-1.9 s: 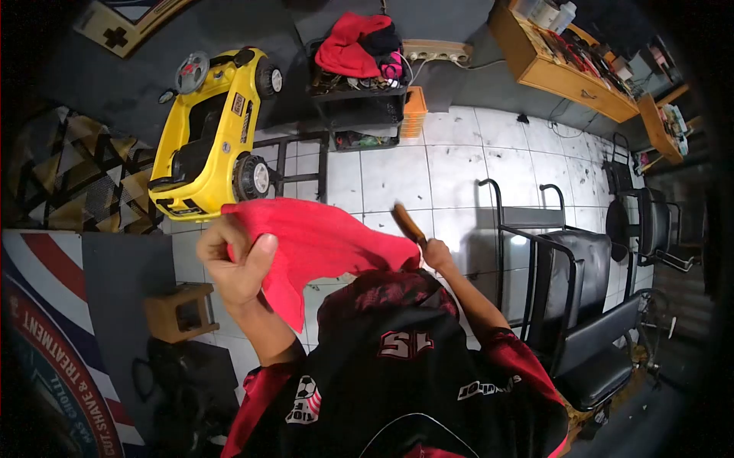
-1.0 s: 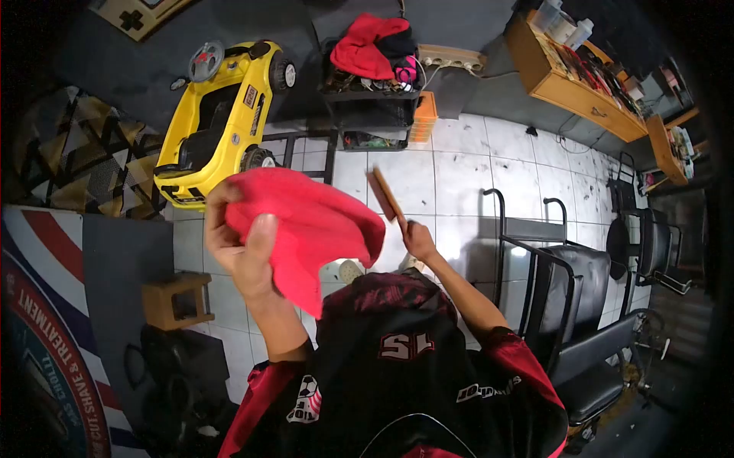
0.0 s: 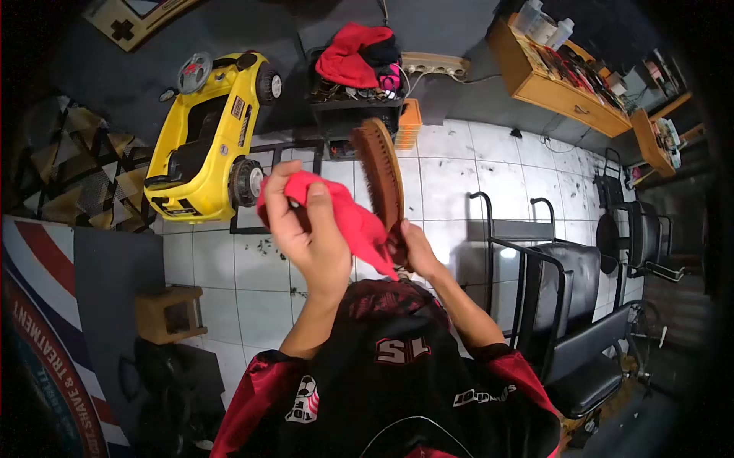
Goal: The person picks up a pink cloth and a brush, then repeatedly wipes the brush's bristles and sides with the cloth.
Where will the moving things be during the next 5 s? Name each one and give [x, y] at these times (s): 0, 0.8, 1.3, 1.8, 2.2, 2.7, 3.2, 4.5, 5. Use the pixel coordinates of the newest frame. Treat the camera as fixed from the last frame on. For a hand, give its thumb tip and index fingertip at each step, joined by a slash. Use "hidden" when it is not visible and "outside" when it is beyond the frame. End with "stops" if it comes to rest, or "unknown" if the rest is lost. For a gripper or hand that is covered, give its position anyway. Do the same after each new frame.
pink cloth: [346, 223] [326, 247] [327, 264] [285, 226] [329, 269] [319, 220] [349, 251] [350, 231] [352, 224]
wooden hand brush: [383, 183] [368, 195] [338, 210] [474, 156] [369, 261] [502, 191] [383, 178] [398, 246] [486, 139]
left hand: [315, 187]/[296, 166] [303, 244]/[300, 239] [303, 281]/[296, 269] [236, 232]/[228, 220] [307, 299]/[306, 294] [270, 244]/[264, 217] [299, 239]/[304, 230] [328, 288]/[330, 279] [295, 220]/[299, 199]
right hand: [399, 224]/[392, 247] [367, 263]/[369, 248] [375, 253]/[378, 246] [401, 204]/[393, 178] [395, 288]/[397, 282] [423, 217]/[419, 201] [409, 220]/[404, 215] [431, 277]/[425, 268] [447, 198]/[451, 180]

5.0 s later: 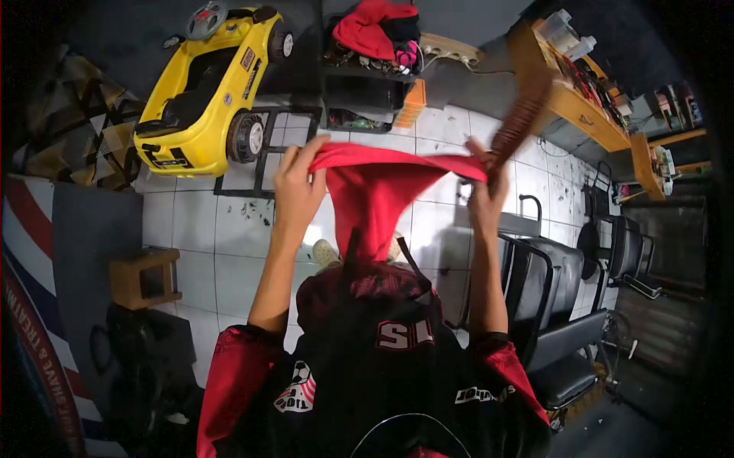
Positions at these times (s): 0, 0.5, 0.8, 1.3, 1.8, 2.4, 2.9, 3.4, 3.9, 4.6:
pink cloth: [378, 183] [350, 228] [396, 248] [436, 215] [484, 213] [510, 187] [532, 184] [520, 182] [553, 185] [537, 196]
wooden hand brush: [518, 124] [405, 217] [417, 188] [509, 166] [466, 177] [472, 182] [425, 227] [518, 175] [431, 223] [443, 193]
left hand: [317, 170]/[326, 148] [332, 271]/[335, 262] [367, 258]/[378, 249] [421, 205]/[417, 211] [494, 168]/[489, 174] [494, 157]/[492, 163] [519, 148]/[519, 146] [516, 167]/[512, 174] [544, 152]/[540, 145] [531, 165]/[528, 163]
right hand: [473, 172]/[479, 155] [426, 262]/[423, 253] [432, 242]/[432, 234] [493, 205]/[490, 211] [481, 219]/[466, 223] [479, 217]/[464, 231] [438, 238]/[439, 246] [519, 213]/[500, 206] [445, 232]/[443, 248] [460, 220]/[448, 226]

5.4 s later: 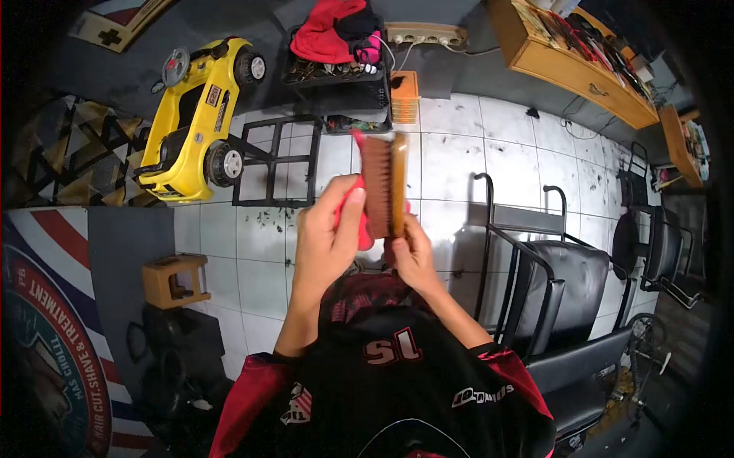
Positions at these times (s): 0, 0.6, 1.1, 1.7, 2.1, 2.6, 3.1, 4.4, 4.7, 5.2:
pink cloth: [360, 218] [349, 225] [312, 226] [358, 213] [296, 215] [351, 214] [339, 212] [344, 222] [260, 230] [237, 218]
wooden hand brush: [388, 189] [390, 178] [399, 245] [370, 193] [423, 260] [364, 188] [416, 230] [349, 197] [398, 243] [304, 187]
left hand: [354, 192]/[358, 187] [322, 204]/[325, 198] [257, 200]/[259, 187] [352, 190]/[356, 184] [240, 191]/[251, 175] [332, 185]/[335, 177] [289, 180]/[299, 174] [319, 182]/[322, 181] [184, 216]/[193, 189] [230, 205]/[235, 199]
right hand: [389, 237]/[388, 218] [404, 218]/[408, 198] [400, 247]/[405, 237] [379, 233]/[383, 205] [424, 263]/[431, 261] [378, 229]/[381, 199] [419, 240]/[426, 228] [368, 231]/[368, 206] [401, 251]/[405, 247] [304, 237]/[300, 213]

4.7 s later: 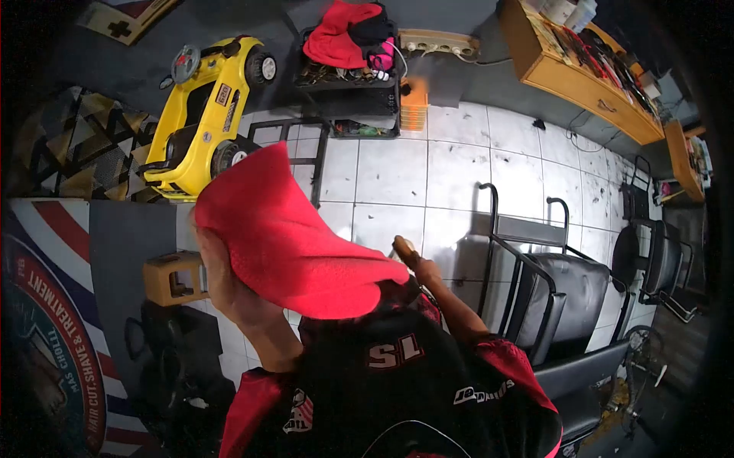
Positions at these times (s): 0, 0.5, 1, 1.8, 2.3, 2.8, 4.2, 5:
pink cloth: [287, 246] [260, 232] [176, 275] [137, 276] [207, 266] [158, 271] [200, 253] [197, 261]
wooden hand brush: [405, 252] [321, 196] [351, 239] [339, 261] [292, 202] [372, 249] hidden hidden
left hand: [205, 229]/[214, 199] [253, 218]/[259, 212] [143, 244]/[148, 235] [111, 238]/[116, 227] [192, 238]/[202, 231] [127, 241]/[133, 229] [175, 217]/[185, 201] [167, 222]/[174, 206]
right hand: [408, 260]/[412, 257] [320, 248]/[315, 222] [359, 248]/[367, 242] [343, 263]/[345, 255] [283, 263]/[283, 245] [377, 262]/[388, 258] [307, 251]/[306, 232] [294, 262]/[292, 237]

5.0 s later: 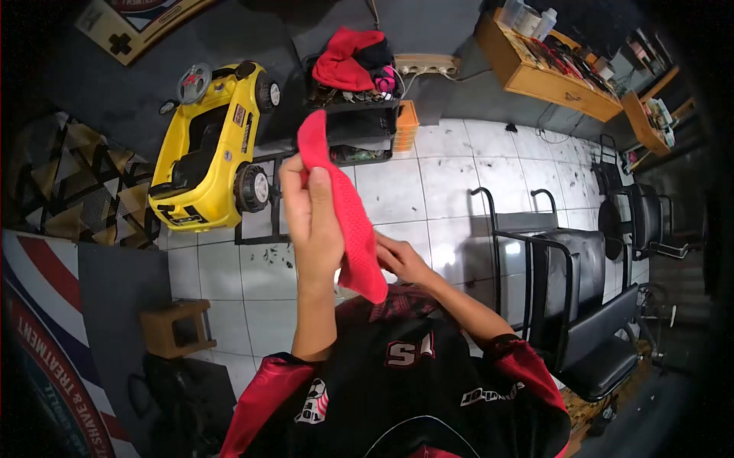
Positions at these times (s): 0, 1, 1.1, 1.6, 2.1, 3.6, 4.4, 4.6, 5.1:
pink cloth: [351, 218] [354, 247] [342, 249] [389, 253] [313, 241] [360, 279] [386, 286] [356, 278] [370, 247]
wooden hand brush: hidden hidden [394, 262] [378, 191] [420, 259] hidden [382, 283] [372, 278] [392, 188]
left hand: [314, 171]/[317, 158] [332, 210]/[339, 216] [315, 213]/[323, 222] [391, 220]/[394, 229] [251, 232]/[246, 247] [321, 295]/[326, 303] [334, 290]/[340, 289] [281, 274]/[291, 271] [329, 191]/[341, 171]
right hand: [379, 251]/[371, 228] [390, 258]/[388, 246] [404, 265]/[405, 258] [408, 240]/[393, 221] [423, 268]/[429, 263] [374, 276]/[359, 274] [394, 269]/[375, 271] [388, 277]/[384, 275] [418, 221]/[408, 210]

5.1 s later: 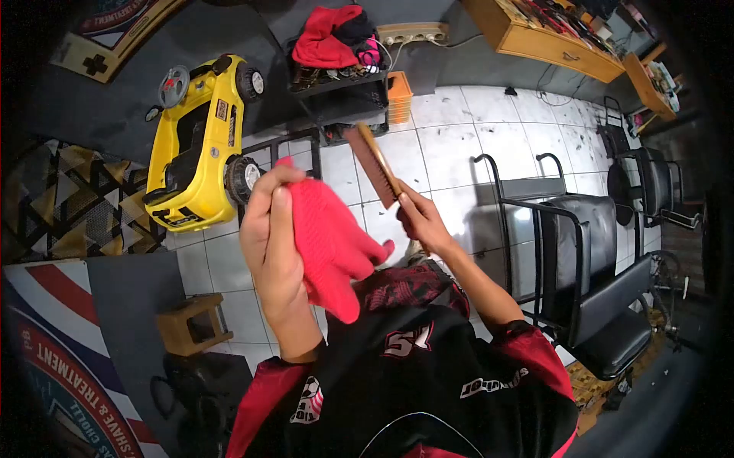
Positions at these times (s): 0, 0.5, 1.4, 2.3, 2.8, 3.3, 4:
pink cloth: [330, 243] [315, 238] [267, 244] [242, 255] [246, 240] [238, 222] [270, 173]
wooden hand brush: [375, 166] [391, 234] [396, 233] [365, 238] [378, 191] [360, 173] [321, 137]
left hand: [277, 188]/[290, 164] [233, 172]/[238, 121] [247, 250]/[196, 160] [241, 264]/[167, 179] [236, 243]/[169, 181] [215, 191]/[146, 171] [305, 190]/[210, 137]
right hand: [406, 199]/[395, 188] [402, 240]/[403, 235] [395, 237]/[391, 226] [369, 243]/[363, 234] [403, 212]/[398, 209] [381, 244]/[376, 237] [356, 219]/[342, 205]

